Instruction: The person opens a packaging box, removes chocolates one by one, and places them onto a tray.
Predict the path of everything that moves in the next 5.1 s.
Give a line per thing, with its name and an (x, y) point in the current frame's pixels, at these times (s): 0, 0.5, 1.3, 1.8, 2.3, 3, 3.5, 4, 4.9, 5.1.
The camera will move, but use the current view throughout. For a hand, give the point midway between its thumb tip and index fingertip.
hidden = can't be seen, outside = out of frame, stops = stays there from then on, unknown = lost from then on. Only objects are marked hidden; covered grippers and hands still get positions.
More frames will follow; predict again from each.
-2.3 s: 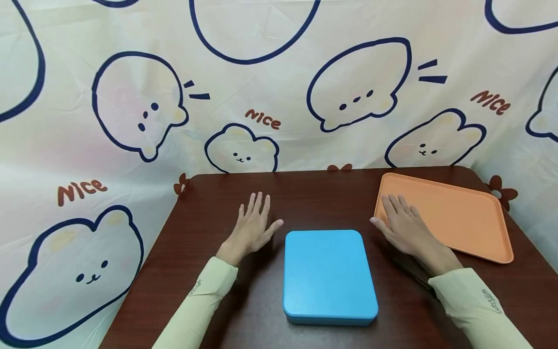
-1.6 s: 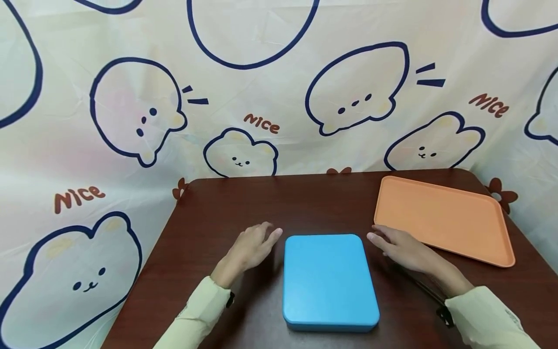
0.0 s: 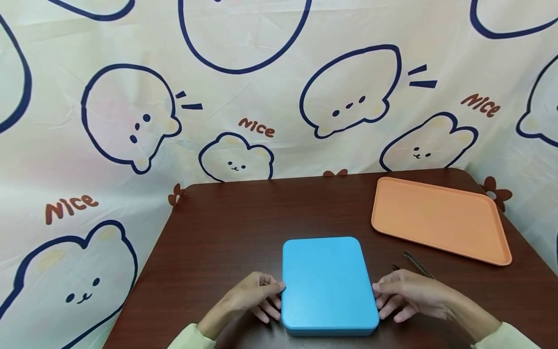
blue square tin lid: (328, 283) (327, 283) (328, 283) (328, 284) (328, 284) (329, 281) (329, 277) (329, 267) (327, 258) (328, 258)
left hand: (280, 291) (280, 295) (279, 295) (279, 297) (279, 297) (278, 296) (278, 291) (278, 279) (279, 258) (273, 253)
right hand: (368, 292) (367, 294) (365, 298) (365, 300) (365, 301) (366, 296) (367, 289) (370, 281) (362, 251) (364, 246)

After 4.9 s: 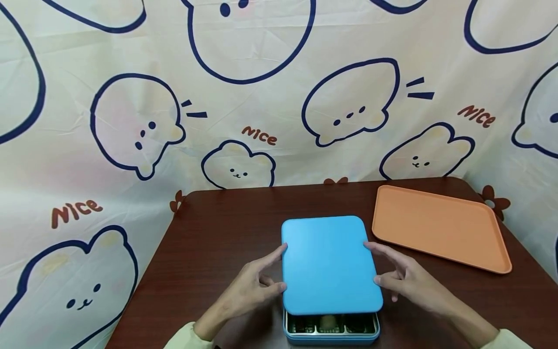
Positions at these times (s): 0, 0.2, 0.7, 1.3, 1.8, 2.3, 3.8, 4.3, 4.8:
blue square tin lid: (330, 264) (330, 264) (332, 263) (332, 246) (325, 225) (320, 217) (321, 208) (321, 213) (319, 220)
left hand: (282, 263) (276, 258) (278, 254) (273, 244) (271, 237) (268, 224) (281, 208) (283, 213) (283, 222)
right hand: (364, 257) (366, 251) (366, 248) (364, 238) (366, 233) (363, 220) (350, 206) (347, 211) (344, 219)

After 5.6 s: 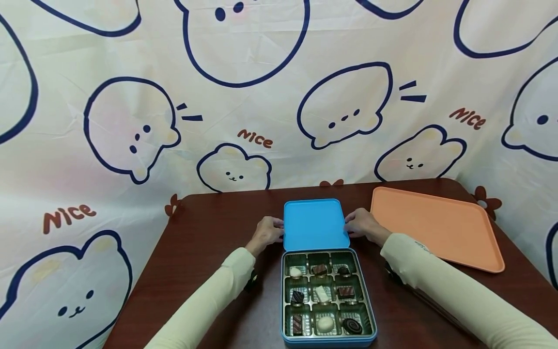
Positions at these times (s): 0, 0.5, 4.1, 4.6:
dark metal tongs: (434, 305) (434, 305) (421, 268) (405, 232)
left hand: (279, 227) (273, 232) (278, 281) (279, 282)
right hand: (338, 225) (346, 220) (418, 278) (405, 243)

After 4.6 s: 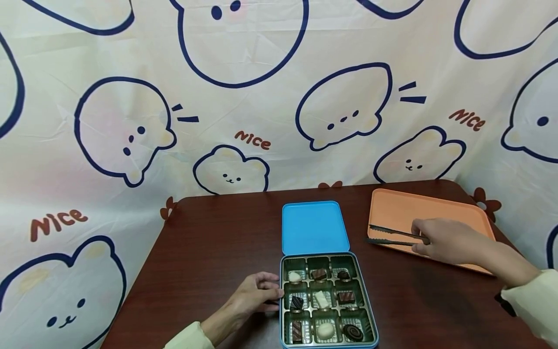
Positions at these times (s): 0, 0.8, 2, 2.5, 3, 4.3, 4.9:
dark metal tongs: (410, 238) (376, 250) (360, 256) (356, 256) (353, 259) (362, 240) (378, 207)
small round dark chocolate: (343, 275) (343, 275) (343, 275) (343, 275) (343, 275) (344, 257) (361, 217)
right hand: (406, 247) (370, 253) (364, 261) (361, 260) (357, 256) (365, 245) (383, 209)

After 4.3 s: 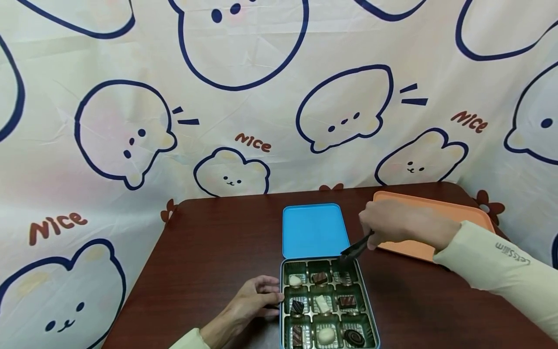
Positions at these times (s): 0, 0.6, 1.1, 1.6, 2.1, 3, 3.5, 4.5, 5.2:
dark metal tongs: (363, 243) (379, 210) (399, 200) (404, 200) (385, 205) (343, 215) (337, 241) (332, 260) (329, 264)
small round dark chocolate: (344, 261) (362, 220) (385, 206) stops
right hand: (366, 249) (385, 212) (405, 200) (411, 200) unknown

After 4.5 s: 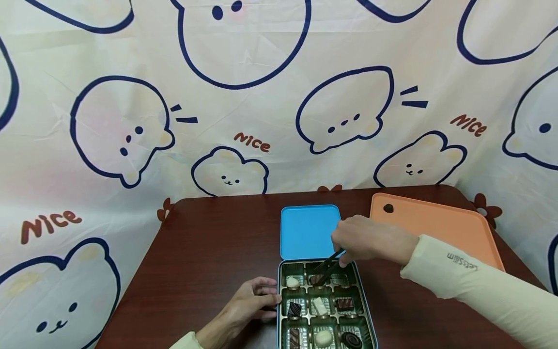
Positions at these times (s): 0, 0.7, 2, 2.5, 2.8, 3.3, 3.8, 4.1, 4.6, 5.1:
dark metal tongs: (331, 262) (327, 266) (336, 233) (365, 209) (383, 207) (398, 209) (403, 212) (403, 211) (362, 207) (324, 233)
rectangular brown chocolate: (316, 280) (315, 280) (321, 248) (348, 219) (369, 216) (386, 219) (390, 221) stops
right hand: (333, 261) (332, 264) (345, 236) (373, 214) (388, 211) (407, 213) (410, 215) (409, 214) (370, 213) (329, 234)

